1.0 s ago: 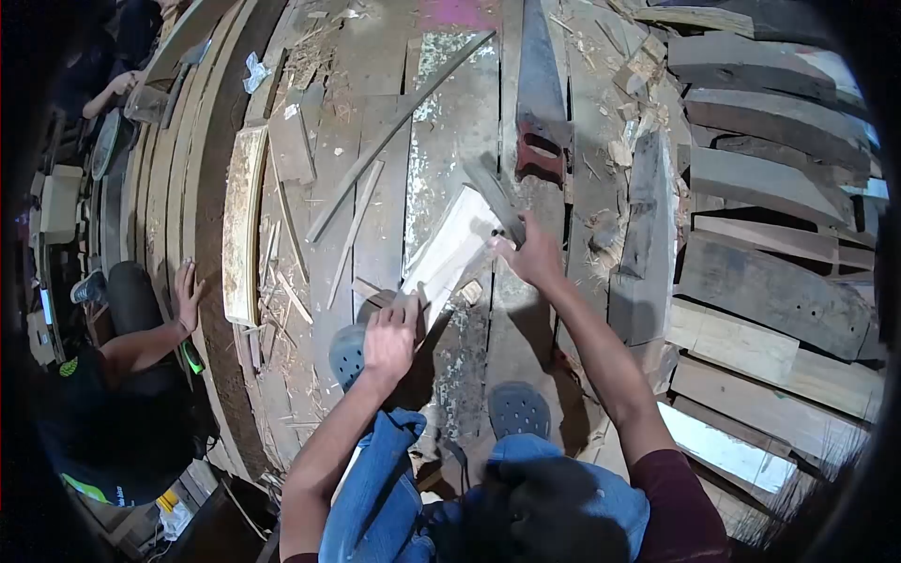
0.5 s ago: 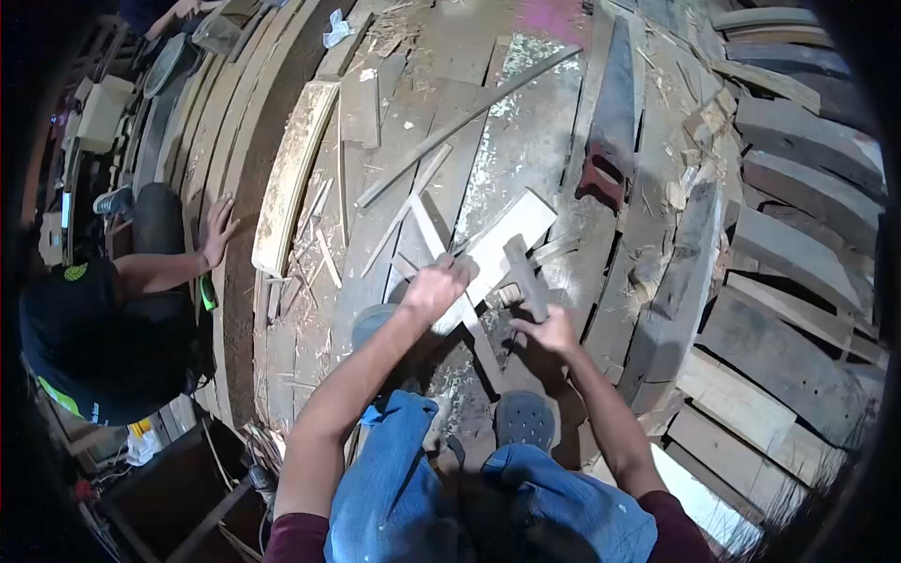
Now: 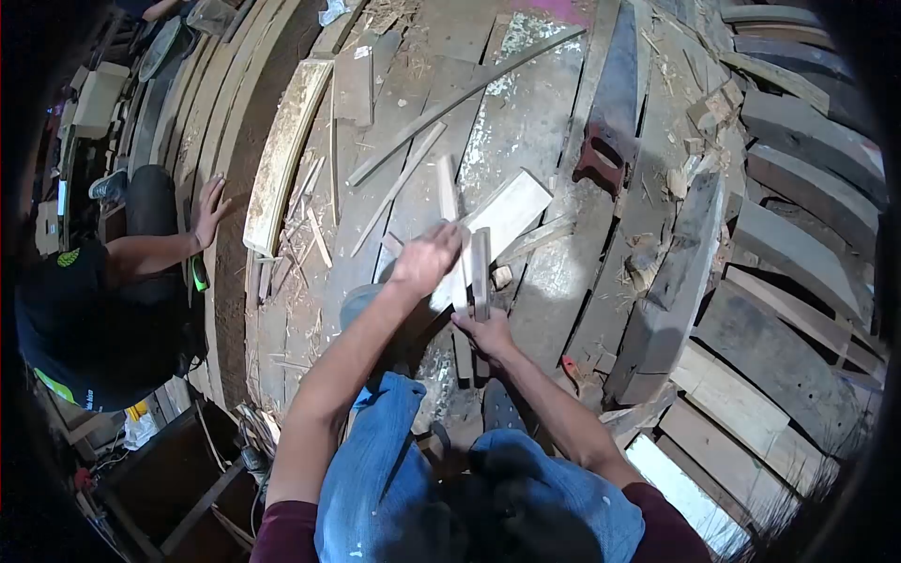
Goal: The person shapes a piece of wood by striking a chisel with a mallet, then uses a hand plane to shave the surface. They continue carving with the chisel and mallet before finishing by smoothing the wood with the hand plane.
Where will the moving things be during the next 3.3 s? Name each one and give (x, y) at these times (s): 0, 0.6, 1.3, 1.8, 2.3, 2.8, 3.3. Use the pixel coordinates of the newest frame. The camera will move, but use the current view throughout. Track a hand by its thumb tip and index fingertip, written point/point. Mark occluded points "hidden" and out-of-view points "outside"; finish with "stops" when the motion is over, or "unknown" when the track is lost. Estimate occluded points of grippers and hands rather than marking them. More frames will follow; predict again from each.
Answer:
dark wooden hand plane: (481, 273) (502, 265) (609, 226) (616, 220) (611, 218) (616, 212) (601, 193)
long pale wooden slat: (455, 265) (482, 256) (547, 227) (536, 234) (531, 237) (544, 218) (530, 211)
left hand: (445, 252)/(456, 231) (473, 268)/(471, 265) (473, 290)/(473, 288) (460, 283)/(463, 289) (456, 274)/(464, 268) (460, 301)/(463, 301) (457, 278)/(466, 291)
right hand: (454, 316)/(458, 319) (464, 302)/(468, 304) (581, 206)/(582, 218) (591, 194)/(589, 206) (583, 192)/(583, 205) (607, 187)/(593, 206) (557, 195)/(560, 196)

